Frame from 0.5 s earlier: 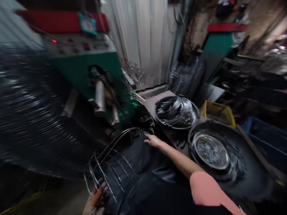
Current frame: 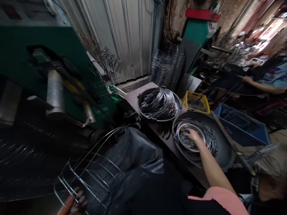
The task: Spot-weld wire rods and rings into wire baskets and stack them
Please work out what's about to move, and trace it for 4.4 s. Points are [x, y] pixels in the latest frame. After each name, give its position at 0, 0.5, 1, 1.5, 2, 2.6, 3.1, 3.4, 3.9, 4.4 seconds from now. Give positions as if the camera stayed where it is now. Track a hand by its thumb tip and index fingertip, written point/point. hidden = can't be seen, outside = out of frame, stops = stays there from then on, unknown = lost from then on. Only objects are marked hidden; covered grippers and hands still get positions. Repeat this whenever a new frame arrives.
curved wire basket: [88, 173] [91, 170] [93, 167] [84, 173] [78, 165] [73, 156] [68, 158] [66, 160] [79, 163] [81, 166]
small metal piece: hidden hidden hidden [99, 138] [94, 130] [86, 123] hidden hidden hidden hidden
right hand: [186, 133]/[186, 130] [187, 134]/[188, 134] [126, 132]/[128, 133] [97, 137]/[103, 142] [93, 130]/[98, 135] [84, 123]/[90, 126] [95, 144]/[98, 146] [91, 147]/[95, 149] [91, 149]/[93, 153] [99, 137]/[96, 139]

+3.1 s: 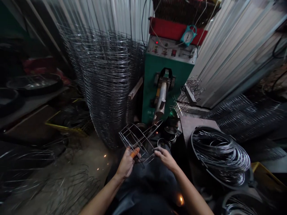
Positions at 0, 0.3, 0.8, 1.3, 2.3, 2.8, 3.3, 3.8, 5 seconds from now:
curved wire basket: [138, 142] [137, 143] [144, 153] [144, 158] [145, 155] [138, 157] [138, 152] [138, 149] [138, 145]
left hand: [139, 149]/[136, 147] [139, 147]/[135, 146] [133, 166]/[134, 150] [128, 184]/[135, 181] [143, 157]/[137, 156] [135, 162]/[131, 160] [133, 156]/[131, 155] [134, 154]/[132, 153] [135, 146]/[133, 148]
right hand: [155, 147]/[153, 150] [153, 148]/[151, 149] [156, 152]/[153, 154] [170, 151]/[164, 148] outside [167, 150]/[168, 153] [161, 134]/[160, 139] [160, 130]/[158, 135] [154, 151]/[151, 153]

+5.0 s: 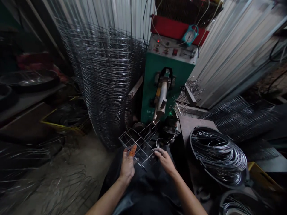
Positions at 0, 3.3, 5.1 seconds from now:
curved wire basket: [138, 145] [3, 170] [3, 170]
left hand: [135, 146]/[132, 148] [74, 165]/[74, 163] [122, 47]/[120, 51]
right hand: [154, 151]/[151, 153] [158, 179]/[157, 174] unknown

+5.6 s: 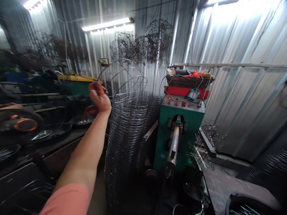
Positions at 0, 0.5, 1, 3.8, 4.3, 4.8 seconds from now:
curved wire basket: [123, 81] [141, 214] outside hidden hidden outside
left hand: [97, 84]/[100, 85] [117, 183]/[120, 179] [115, 187]/[119, 184] unknown

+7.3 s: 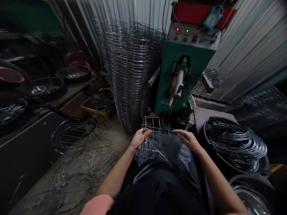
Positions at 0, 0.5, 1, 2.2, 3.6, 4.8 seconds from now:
curved wire basket: [150, 137] [158, 124] [161, 119] [163, 118] [164, 115] [164, 114]
curved wire rod: [162, 130] [171, 109] [173, 112] [176, 110] [177, 108] [176, 106]
curved wire rod: [161, 153] [165, 139] [169, 132] [170, 130] [175, 113] [175, 110]
left hand: [152, 132]/[149, 133] [159, 116]/[156, 118] [163, 112]/[160, 113] [166, 110]/[162, 111] [165, 107]/[161, 108] [166, 106]/[163, 107]
right hand: [177, 135]/[173, 132] [186, 115]/[183, 114] [185, 115]/[182, 114] [186, 113]/[183, 113] [182, 115]/[180, 114] [180, 112]/[179, 112]

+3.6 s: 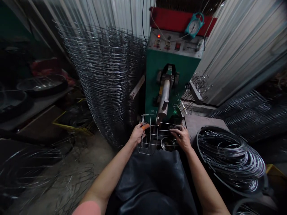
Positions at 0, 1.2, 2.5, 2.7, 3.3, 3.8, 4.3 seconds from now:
curved wire basket: [149, 134] [150, 133] [139, 150] [138, 154] [153, 171] [149, 156] [152, 147]
curved wire rod: [165, 124] [163, 121] [160, 141] [161, 143] [175, 140] [167, 139] [165, 136]
curved wire rod: [162, 131] [162, 127] [158, 151] [159, 158] [173, 145] [167, 154] [166, 145]
left hand: [150, 125]/[146, 126] [151, 123]/[148, 123] [128, 146]/[127, 145] [113, 147]/[111, 149] [125, 154]/[136, 156] [145, 170]/[141, 160] [150, 148]/[144, 142]
right hand: [171, 132]/[169, 130] [169, 128]/[167, 127] [193, 155]/[190, 141] [199, 175]/[185, 153] [202, 179]/[195, 175] [182, 146]/[180, 145] [172, 133]/[174, 132]

